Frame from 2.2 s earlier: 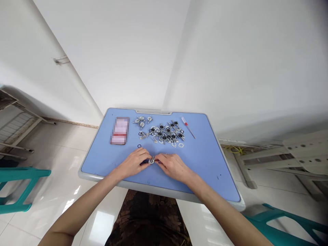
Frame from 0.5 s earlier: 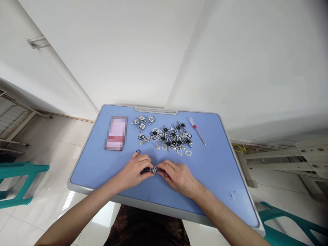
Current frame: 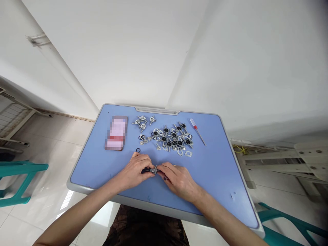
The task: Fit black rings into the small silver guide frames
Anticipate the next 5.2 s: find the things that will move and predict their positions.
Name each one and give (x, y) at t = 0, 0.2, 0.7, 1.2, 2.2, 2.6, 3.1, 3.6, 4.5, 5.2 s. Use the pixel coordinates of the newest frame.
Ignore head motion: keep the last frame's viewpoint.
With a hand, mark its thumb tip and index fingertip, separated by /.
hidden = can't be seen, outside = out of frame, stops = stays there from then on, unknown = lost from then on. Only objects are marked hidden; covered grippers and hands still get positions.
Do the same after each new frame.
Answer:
left hand: (155, 174)/(152, 171) (155, 174)/(152, 171) (155, 174)/(159, 164) (155, 174)/(153, 168) stops

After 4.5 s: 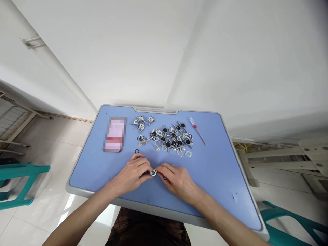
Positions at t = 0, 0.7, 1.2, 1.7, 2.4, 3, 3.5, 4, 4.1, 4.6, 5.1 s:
silver guide frame with black body: (152, 173) (152, 174) (152, 172) (151, 171) (152, 172) (151, 172) (150, 172) (149, 170) (150, 170) (150, 172) (148, 167)
left hand: (153, 175)/(153, 173) (155, 178)/(153, 171) (152, 175)/(155, 170) (154, 176)/(152, 169) (153, 175)/(153, 171) (152, 176)/(153, 172) (151, 174)/(152, 171) (150, 173)/(152, 170) (150, 173)/(152, 170) (150, 175)/(152, 172) (148, 168)/(149, 165)
right hand: (161, 173)/(156, 172) (161, 172)/(156, 172) (161, 170)/(159, 171) (160, 171)/(160, 173) (160, 172)/(159, 174) (158, 172)/(160, 174) (166, 164)/(165, 166) (166, 158)/(164, 158) (166, 158)/(163, 158) (157, 149)/(154, 149) (161, 128)/(157, 128)

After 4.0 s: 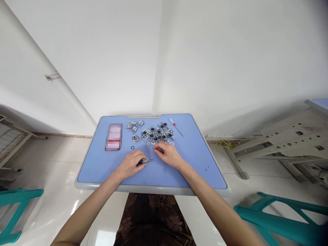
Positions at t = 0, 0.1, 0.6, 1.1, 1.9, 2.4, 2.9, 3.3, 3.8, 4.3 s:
thin metal hex key: hidden hidden hidden hidden (143, 133) (147, 154) (148, 158) stops
right hand: (156, 150)/(155, 151) (156, 150)/(155, 150) (149, 143)/(146, 144) (150, 127)/(147, 128) (146, 134)/(145, 137) (150, 152)/(147, 155) (152, 156)/(145, 158) stops

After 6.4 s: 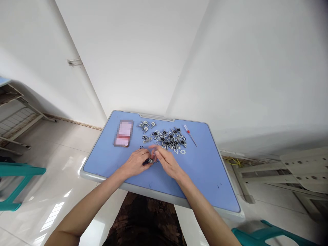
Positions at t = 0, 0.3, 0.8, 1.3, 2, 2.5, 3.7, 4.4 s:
thin metal hex key: (154, 152) (152, 180) (156, 165) (160, 150) (159, 150) (157, 151) stops
right hand: (156, 153)/(150, 152) (154, 159)/(148, 160) (146, 197)/(136, 192) (164, 147)/(162, 142) (163, 150)/(160, 146) (160, 153)/(154, 149) (159, 151)/(155, 147) (158, 152)/(154, 146)

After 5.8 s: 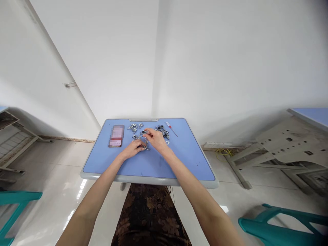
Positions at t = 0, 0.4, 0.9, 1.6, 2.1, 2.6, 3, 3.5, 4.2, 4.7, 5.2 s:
right hand: (144, 134)/(143, 131) (142, 133)/(141, 129) (148, 139)/(143, 135) (148, 138)/(145, 135) (151, 138)/(148, 133) (151, 138)/(148, 135) (151, 138)/(148, 135) (148, 138)/(143, 136) (149, 138)/(147, 136) (147, 138)/(147, 136) (150, 138)/(145, 135)

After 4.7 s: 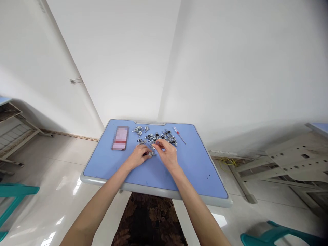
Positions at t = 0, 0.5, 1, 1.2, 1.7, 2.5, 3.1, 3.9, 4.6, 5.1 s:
right hand: (154, 144)/(154, 142) (157, 145)/(151, 140) (158, 144)/(155, 140) (156, 147)/(151, 142) (153, 148)/(147, 143) (149, 148)/(146, 146) (153, 147)/(147, 142) (150, 147)/(147, 146) stops

